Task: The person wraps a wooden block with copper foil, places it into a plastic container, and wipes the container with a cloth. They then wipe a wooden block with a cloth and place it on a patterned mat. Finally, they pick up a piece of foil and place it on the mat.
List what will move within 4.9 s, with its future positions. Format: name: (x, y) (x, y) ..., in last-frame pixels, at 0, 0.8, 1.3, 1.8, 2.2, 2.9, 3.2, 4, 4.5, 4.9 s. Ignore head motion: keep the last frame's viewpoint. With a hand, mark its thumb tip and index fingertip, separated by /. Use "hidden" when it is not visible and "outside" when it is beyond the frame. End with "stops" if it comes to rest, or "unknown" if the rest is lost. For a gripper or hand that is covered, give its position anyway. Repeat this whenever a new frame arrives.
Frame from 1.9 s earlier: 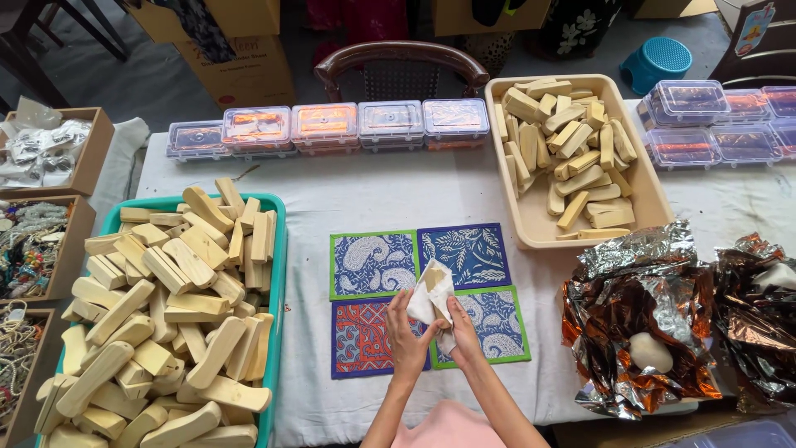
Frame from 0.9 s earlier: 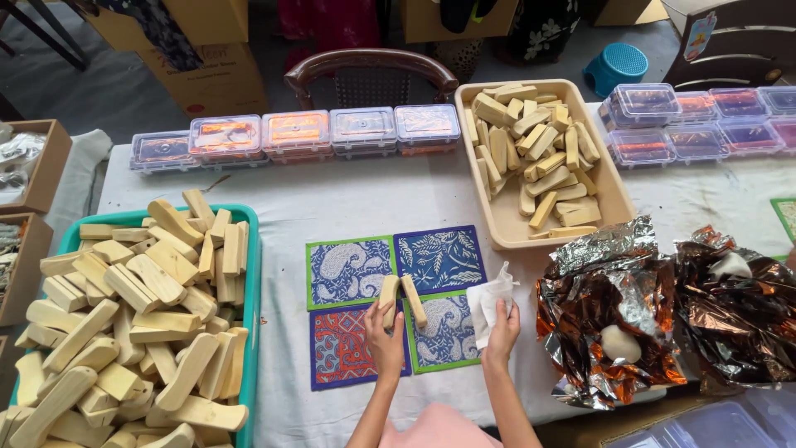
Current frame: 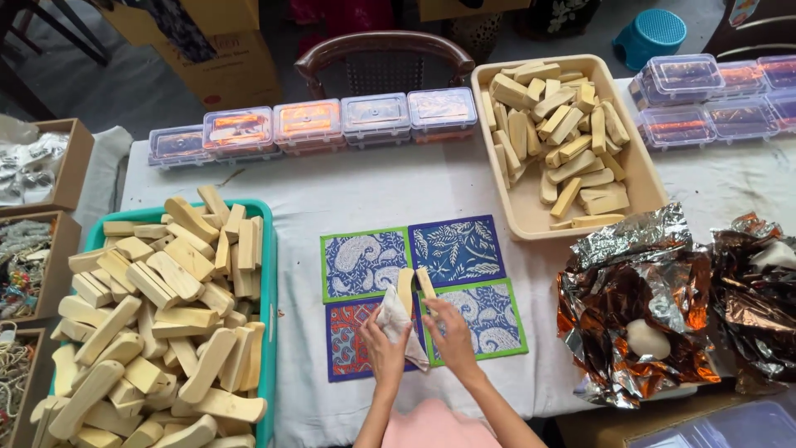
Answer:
white cloth: (398, 324) (292, 291) stops
pale wooden block: (405, 290) (405, 290) (388, 297) (391, 300) (425, 292) stops
left hand: (407, 322)/(379, 309) (372, 304)/(358, 292) (396, 307)/(374, 293) (391, 313)/(372, 291) (413, 303)/(416, 275) (400, 306)/(406, 283) (408, 310)/(405, 284) (413, 323)/(398, 278) (451, 368)/(444, 328) (449, 365)/(441, 330)
right hand: (421, 321)/(422, 303) (435, 319)/(436, 296) (454, 303)/(448, 288) (444, 296)/(445, 270) (448, 293)/(450, 268) (437, 304)/(426, 277) (439, 304)/(426, 275) (453, 301)/(460, 271) (505, 290)/(514, 277) (501, 292)/(510, 277)

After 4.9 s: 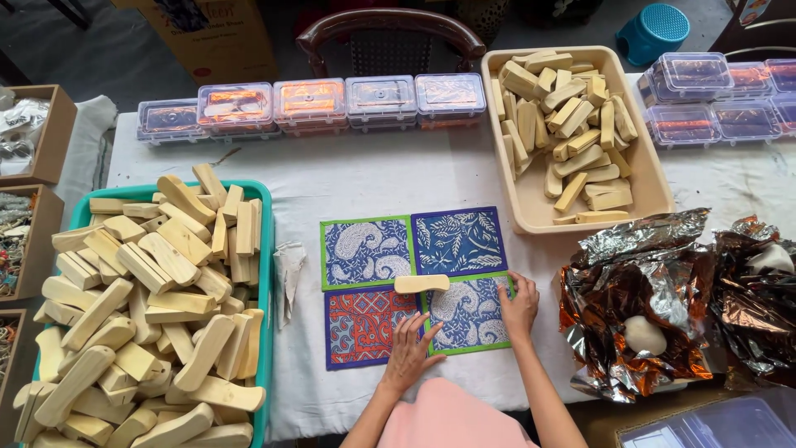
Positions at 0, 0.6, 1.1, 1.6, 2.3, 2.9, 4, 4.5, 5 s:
left hand: (445, 357)/(440, 323) (403, 297)/(404, 276) (400, 299)/(403, 278) (402, 296)/(399, 276) (401, 297)/(390, 267) (401, 339)/(389, 309) (425, 301)/(414, 268) (405, 301)/(402, 266) (391, 329)/(367, 305)
right hand: (499, 286)/(510, 272) (436, 295)/(428, 271) (436, 299)/(428, 275) (437, 296)/(428, 272) (436, 297)/(426, 263) (434, 330)/(444, 304) (433, 334)/(444, 301) (436, 337)/(445, 301) (441, 330)/(448, 300)

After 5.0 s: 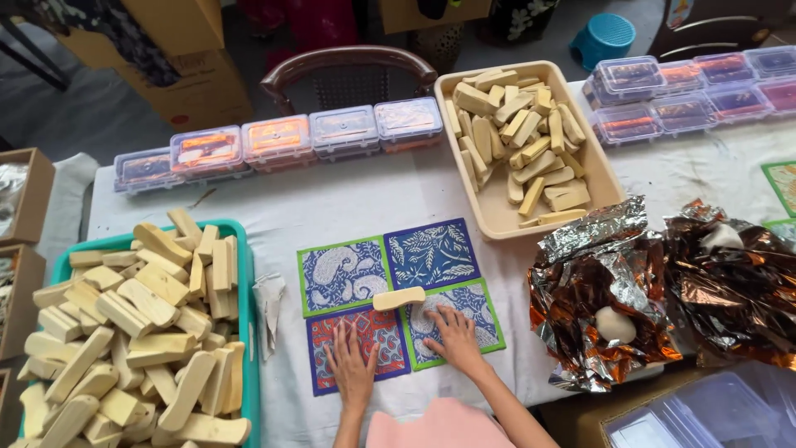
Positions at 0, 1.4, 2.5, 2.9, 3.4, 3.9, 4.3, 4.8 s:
pale wooden block: (398, 297) (398, 297) (398, 297) (398, 297) (398, 297) (391, 294) (423, 300) (388, 307)
pale wooden block: hidden hidden hidden hidden hidden hidden (419, 308) (381, 317)
copper and silver foil sheet: hidden (593, 273) (598, 261) (441, 225) (368, 273) (351, 284) (358, 288) (386, 277)
round white stone: (614, 325) (619, 316) (613, 318) (617, 319) (611, 324) (605, 330) (600, 335) (600, 335)
left hand: (377, 345)/(351, 323) (593, 292)/(591, 286) (578, 261)/(563, 259) (489, 288)/(486, 284) (388, 309)/(379, 305) (370, 334)/(361, 322) (385, 341)/(382, 328) (418, 357)/(407, 323)
right hand: (426, 340)/(429, 310) (608, 327)/(628, 303) (603, 326)/(630, 307) (611, 317)/(626, 307) (572, 306)/(577, 300) (405, 305)/(399, 276) (431, 315)/(431, 294) (395, 329)/(390, 304)

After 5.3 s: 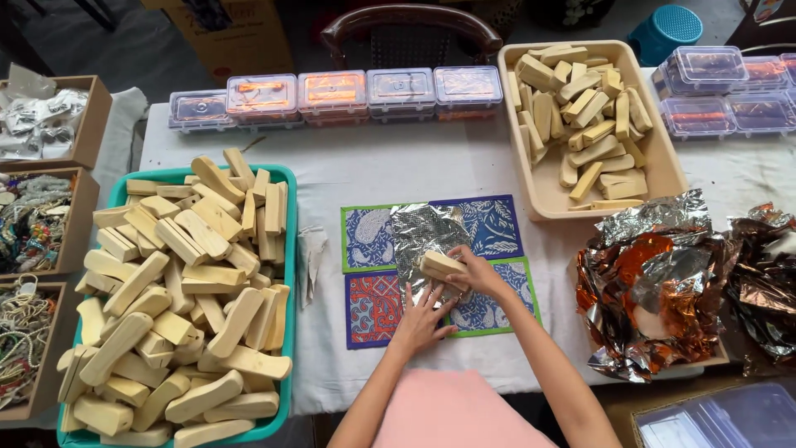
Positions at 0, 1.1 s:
pale wooden block: (444, 263) (442, 279)
pale wooden block: (440, 273) (445, 288)
left hand: (458, 328)/(456, 299) (430, 302)/(424, 263)
right hand: (447, 279)/(450, 255) (460, 295)/(449, 268)

